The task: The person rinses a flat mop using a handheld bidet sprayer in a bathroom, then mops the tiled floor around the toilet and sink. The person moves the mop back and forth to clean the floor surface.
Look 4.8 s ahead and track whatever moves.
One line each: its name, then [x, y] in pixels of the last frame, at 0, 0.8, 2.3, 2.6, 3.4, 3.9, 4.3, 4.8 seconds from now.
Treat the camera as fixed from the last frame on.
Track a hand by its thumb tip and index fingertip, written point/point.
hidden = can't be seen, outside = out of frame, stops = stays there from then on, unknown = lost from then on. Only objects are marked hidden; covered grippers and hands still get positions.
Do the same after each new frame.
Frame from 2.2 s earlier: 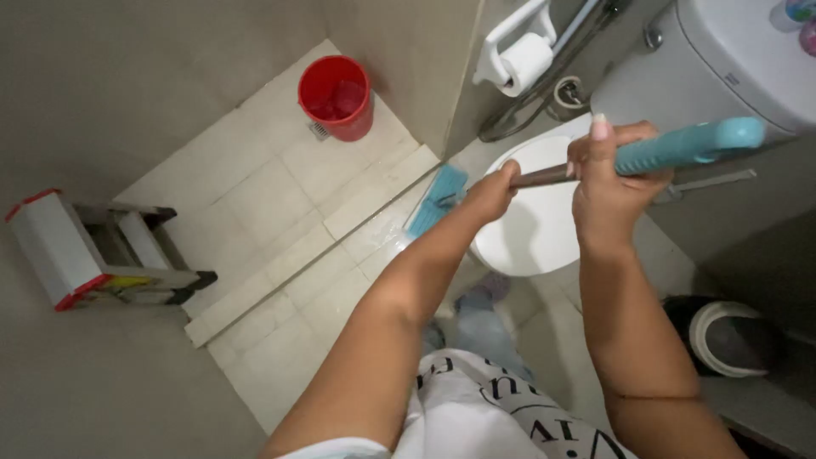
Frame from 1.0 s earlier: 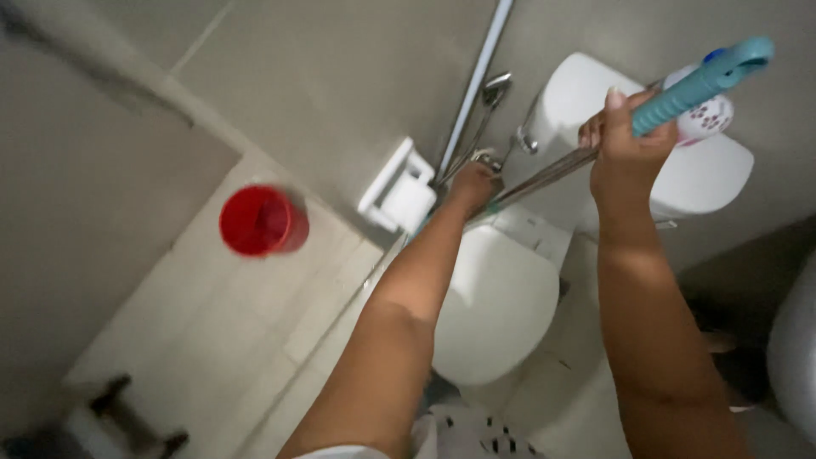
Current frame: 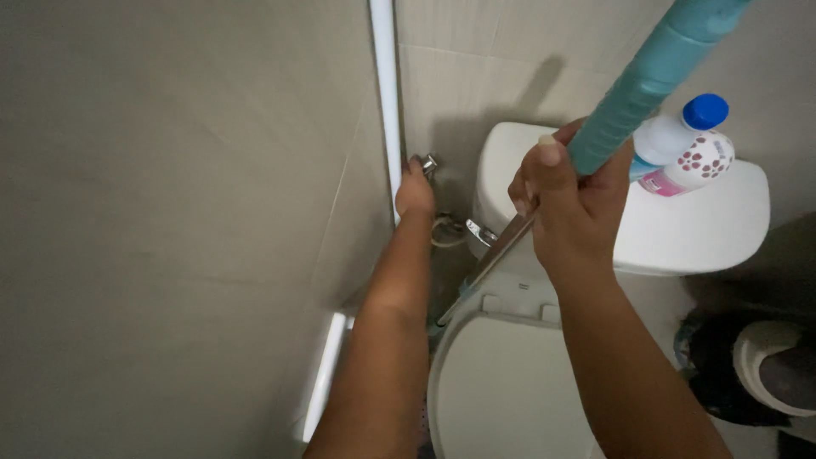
teal flat mop with metal pole: [510, 237] [530, 281] [505, 396] [459, 447] [415, 421] [405, 409] [404, 342] [378, 363]
chrome bidet sprayer with hose: [426, 167] [408, 175] [391, 414] outside outside outside outside outside
left hand: [416, 175]/[413, 159] [404, 188]/[399, 169] [407, 406]/[377, 402] outside outside outside outside outside
right hand: [550, 144]/[564, 148] [591, 172]/[594, 179] [517, 296]/[535, 313] [448, 359]/[472, 369] [368, 355]/[393, 348] [358, 335]/[383, 331] [376, 249]/[390, 274] [328, 289]/[351, 309]

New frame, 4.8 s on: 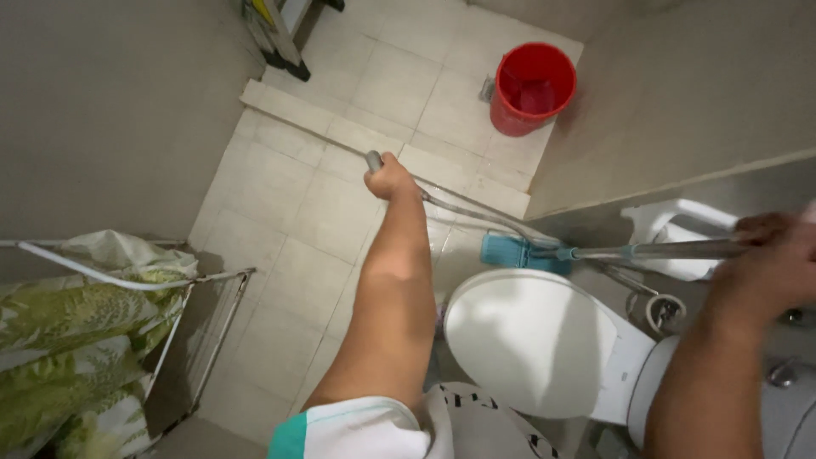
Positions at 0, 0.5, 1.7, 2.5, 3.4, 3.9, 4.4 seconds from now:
teal flat mop with metal pole: [669, 251] [651, 238] [556, 230] [553, 225] [572, 224] [571, 231] [583, 236]
chrome bidet sprayer with hose: [377, 164] [379, 166] [392, 152] [392, 152] [394, 150] [409, 160] [441, 139]
left hand: [387, 155]/[380, 166] [390, 155]/[380, 168] [416, 152]/[392, 153] [406, 144]/[400, 154] [408, 141]/[400, 153] [424, 154]/[415, 162] [458, 138]/[447, 146]
right hand: [803, 225]/[763, 240] [744, 193]/[744, 203] [578, 161]/[590, 167] [576, 155]/[585, 160] [607, 161]/[617, 174] [605, 160]/[617, 173] [623, 173]/[633, 187]

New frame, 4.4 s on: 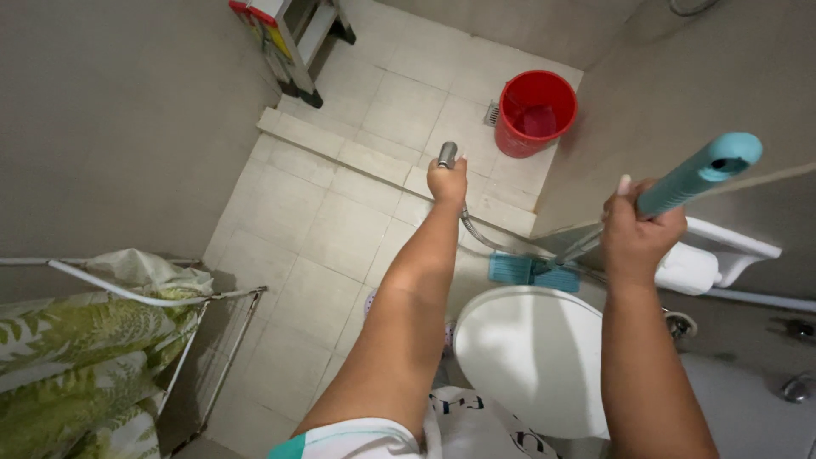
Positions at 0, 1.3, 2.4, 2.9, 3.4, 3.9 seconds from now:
teal flat mop with metal pole: [585, 245] [588, 238] [619, 256] [627, 262] [617, 259] [633, 269]
chrome bidet sprayer with hose: [447, 158] [413, 163] [461, 208] [463, 205] [460, 210] [504, 217]
left hand: [464, 157]/[454, 164] [426, 159]/[417, 166] [476, 211]/[471, 217] [478, 209]/[468, 212] [473, 214]/[463, 213] [520, 225]/[506, 227]
right hand: [620, 184]/[630, 198] [626, 177]/[630, 189] [682, 207]/[682, 228] [697, 218]/[691, 239] [687, 211]/[684, 232] [712, 229]/[707, 249]

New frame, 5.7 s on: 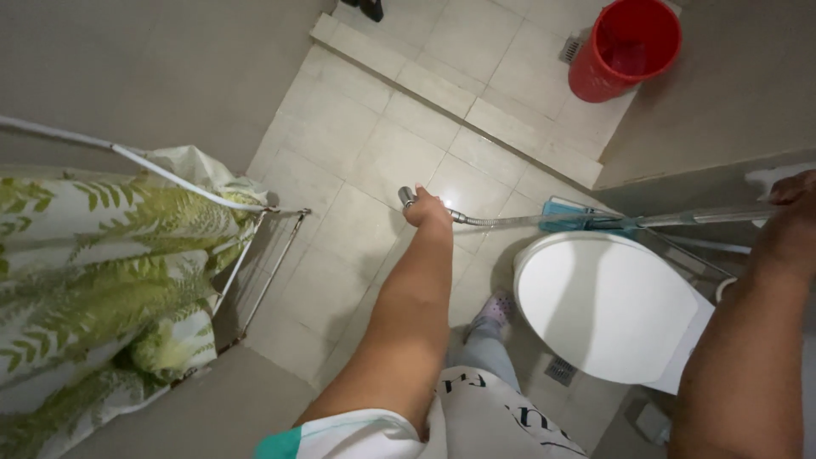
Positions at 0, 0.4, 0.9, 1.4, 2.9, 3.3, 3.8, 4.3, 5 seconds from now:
teal flat mop with metal pole: hidden [721, 222] [683, 235] [669, 254] [667, 242] [687, 239] [722, 227] [753, 221] [780, 220]
chrome bidet sprayer with hose: [411, 199] [417, 191] [424, 208] [402, 235] [417, 231] [441, 194] [467, 188] [497, 183] [528, 171]
left hand: [418, 185]/[423, 194] [428, 178]/[420, 187] [433, 194]/[425, 204] [410, 221]/[408, 230] [426, 218]/[423, 227] [455, 186]/[449, 195] [483, 184]/[476, 188] [516, 185]/[508, 192] [547, 176]/[537, 179]

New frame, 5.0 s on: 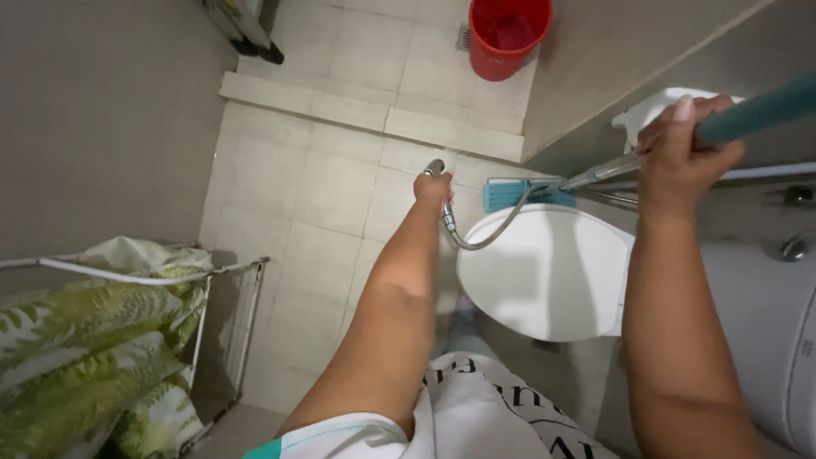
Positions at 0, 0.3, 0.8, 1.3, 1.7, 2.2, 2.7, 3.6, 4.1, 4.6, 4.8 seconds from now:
teal flat mop with metal pole: [612, 170] [605, 169] [554, 160] [579, 158] [591, 171] [595, 182] [579, 184] [682, 196] [674, 170] [639, 175] [638, 184]
chrome bidet sprayer with hose: [435, 171] [402, 166] [364, 162] [364, 166] [391, 176] [369, 174] [402, 160] [486, 135] [511, 124] [534, 139] [562, 167]
left hand: [452, 170]/[447, 176] [417, 163]/[410, 162] [377, 154]/[369, 163] [378, 161]/[373, 167] [405, 169]/[404, 176] [385, 167]/[382, 171] [420, 157]/[412, 164] [502, 145]/[491, 149] [513, 139]/[504, 132] [533, 161]/[540, 149] [545, 178]/[581, 161]
right hand: [681, 104]/[682, 126] [687, 107]/[690, 121] [588, 87]/[594, 119] [635, 96]/[637, 111] [659, 112]/[657, 136] [672, 129]/[672, 150] [632, 132]/[633, 151] [779, 161]/[770, 185] [765, 160]/[749, 176] [698, 147]/[702, 171] [683, 156]/[687, 181]

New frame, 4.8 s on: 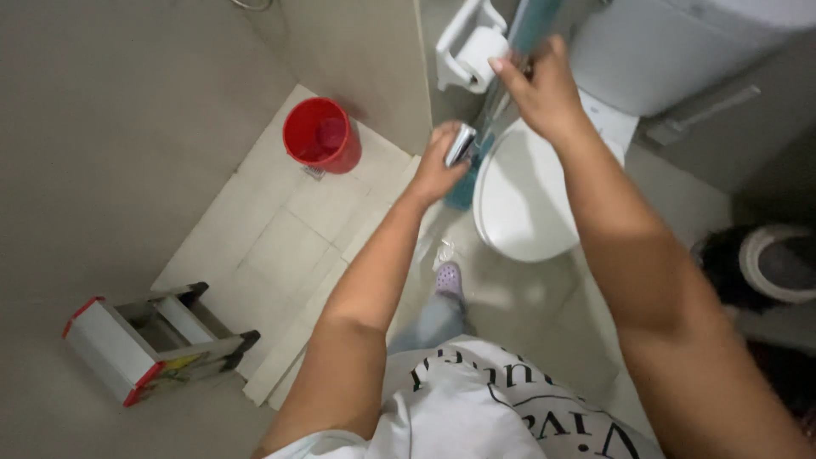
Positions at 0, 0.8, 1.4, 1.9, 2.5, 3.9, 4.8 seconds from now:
teal flat mop with metal pole: [502, 99] [495, 92] [458, 83] [450, 110] [464, 124] [494, 64] [517, 76]
chrome bidet sprayer with hose: [459, 145] [478, 76] [480, 87] [478, 92] [615, 196] [576, 302] [471, 328]
left hand: [462, 162]/[461, 129] [493, 108]/[486, 56] [467, 102]/[474, 48] [454, 125]/[478, 31] [468, 132]/[505, 72] [507, 79]/[510, 78] [527, 93]/[528, 94]
right hand: [495, 63]/[516, 64] [473, 100]/[491, 75] [471, 92]/[484, 76] [463, 99]/[470, 86] [623, 184]/[620, 184] [590, 289]/[581, 294] [484, 324]/[479, 322]

